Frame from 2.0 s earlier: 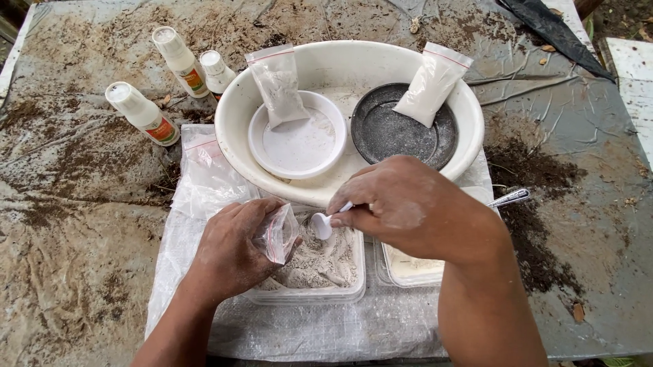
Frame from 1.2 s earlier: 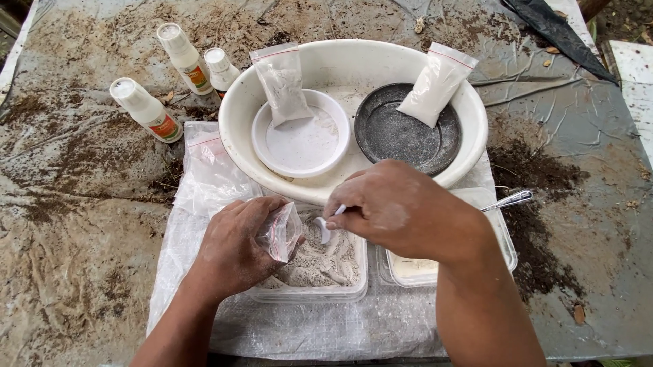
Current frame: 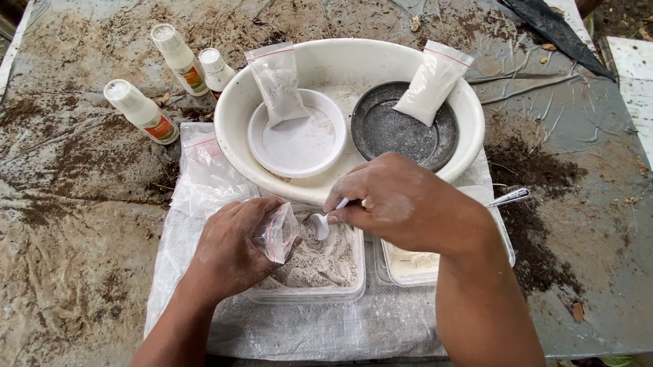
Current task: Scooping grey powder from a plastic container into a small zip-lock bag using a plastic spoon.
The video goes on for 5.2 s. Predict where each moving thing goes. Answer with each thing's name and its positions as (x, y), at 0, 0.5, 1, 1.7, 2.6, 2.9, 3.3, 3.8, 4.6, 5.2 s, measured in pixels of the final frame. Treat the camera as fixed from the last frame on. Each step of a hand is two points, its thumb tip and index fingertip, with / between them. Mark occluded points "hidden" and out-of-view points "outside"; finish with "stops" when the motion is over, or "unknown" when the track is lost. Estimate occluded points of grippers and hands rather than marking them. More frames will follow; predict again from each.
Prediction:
white plastic spoon: (326, 219) (350, 209) (285, 230) (299, 224) (264, 238) (263, 241) (256, 259) (266, 275) (260, 259) (274, 232)
small open zip-lock bag: (279, 233) (279, 233) (278, 232) (239, 208) stops
left hand: (294, 239)/(281, 204) (291, 244)/(282, 204) (289, 243)/(282, 202) (266, 213)/(253, 186) (261, 206)/(246, 185) (261, 206)/(246, 183) (263, 208)/(248, 184) (266, 208)/(250, 182) stops
right hand: (330, 216)/(328, 220) (374, 211)/(366, 199) (311, 245)/(296, 239) (327, 235)/(316, 248) (294, 254)/(287, 268) (296, 261)/(272, 274) (285, 278)/(277, 288) (308, 277)/(320, 290) (312, 267)/(279, 281) (319, 237)/(312, 260)

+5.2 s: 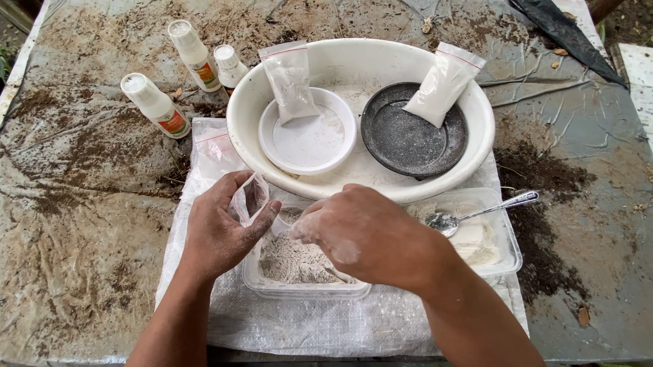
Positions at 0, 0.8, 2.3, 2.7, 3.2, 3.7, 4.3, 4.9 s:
white plastic spoon: (283, 226) (324, 225) (284, 228) (282, 225) (292, 223) (277, 232) (287, 246) (292, 255)
right hand: (327, 232)/(319, 255) (350, 232)/(343, 251) (306, 243)/(314, 256) (307, 229)/(309, 250) (314, 240)/(322, 257) (303, 253)/(310, 262) (312, 255)/(319, 263) (330, 256)/(299, 263)

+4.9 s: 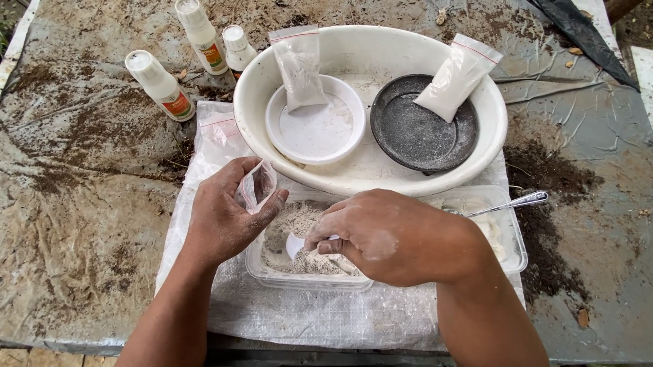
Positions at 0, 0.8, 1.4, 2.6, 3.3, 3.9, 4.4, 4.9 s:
white plastic spoon: (299, 245) (315, 247) (322, 258) (358, 242) (269, 247) (316, 235) (281, 224) (300, 212)
right hand: (338, 247)/(306, 253) (352, 241)/(322, 249) (366, 241)/(332, 256) (384, 226)/(365, 239) (304, 257)/(270, 259) (359, 235)/(324, 240) (324, 231)/(288, 240) (325, 228)/(308, 227)

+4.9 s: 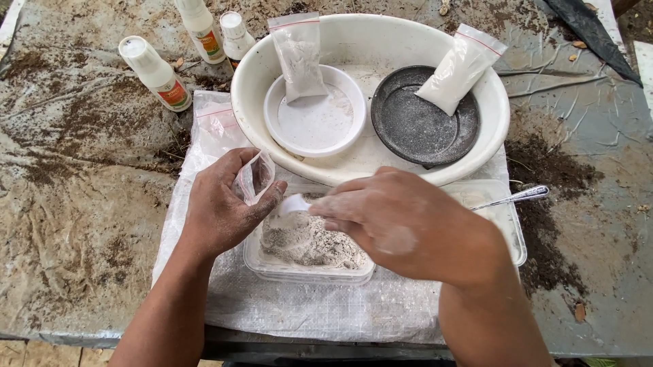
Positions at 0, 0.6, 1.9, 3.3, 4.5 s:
white plastic spoon: (299, 205) (284, 209) (299, 230) (334, 215) (354, 199)
small open zip-lock bag: (255, 179) (254, 178) (254, 177) (273, 197) (284, 208)
left hand: (281, 185)/(264, 157) (280, 184)/(265, 156) (279, 183)/(263, 154) (298, 209)/(286, 170) (302, 214)/(294, 173)
right hand: (324, 221)/(307, 219) (313, 227)/(324, 243) (334, 232)/(340, 259) (349, 234)/(382, 250) (361, 183)/(391, 202)

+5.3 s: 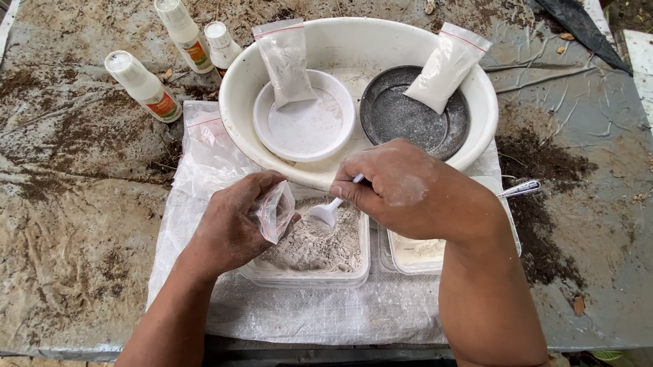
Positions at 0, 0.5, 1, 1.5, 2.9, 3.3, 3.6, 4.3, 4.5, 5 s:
white plastic spoon: (334, 206) (357, 195) (332, 180) (282, 207) (328, 202) (358, 192) (337, 190) (353, 204) (359, 205) (348, 205)
left hand: (293, 215)/(284, 177) (292, 210)/(285, 175) (291, 219)/(282, 176) (295, 228)/(275, 177) (300, 217)/(279, 198) (298, 216)/(282, 194) (291, 215)/(280, 187) (297, 215)/(279, 196) stops
right hand: (333, 189)/(349, 203) (375, 167)/(380, 187) (363, 154)/(366, 178) (294, 230)/(289, 226) (333, 195)/(343, 202) (391, 175)/(389, 189) (371, 180)/(362, 183) (380, 209)/(373, 206) (361, 201)/(372, 217) (362, 196)/(361, 207)

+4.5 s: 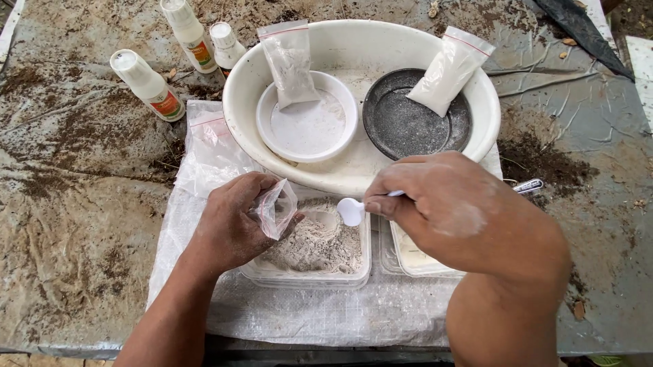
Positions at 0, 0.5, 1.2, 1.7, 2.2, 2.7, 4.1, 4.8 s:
white plastic spoon: (361, 207) (350, 206) (359, 198) (316, 192) (350, 204) (324, 233) (355, 200) (291, 205)
right hand: (364, 202)/(374, 219) (364, 198)/(363, 209) (374, 187)/(376, 196) (331, 200)/(325, 194) (367, 212)/(367, 210) (340, 231)/(329, 238) (380, 190)/(373, 197) (322, 224)/(306, 216)

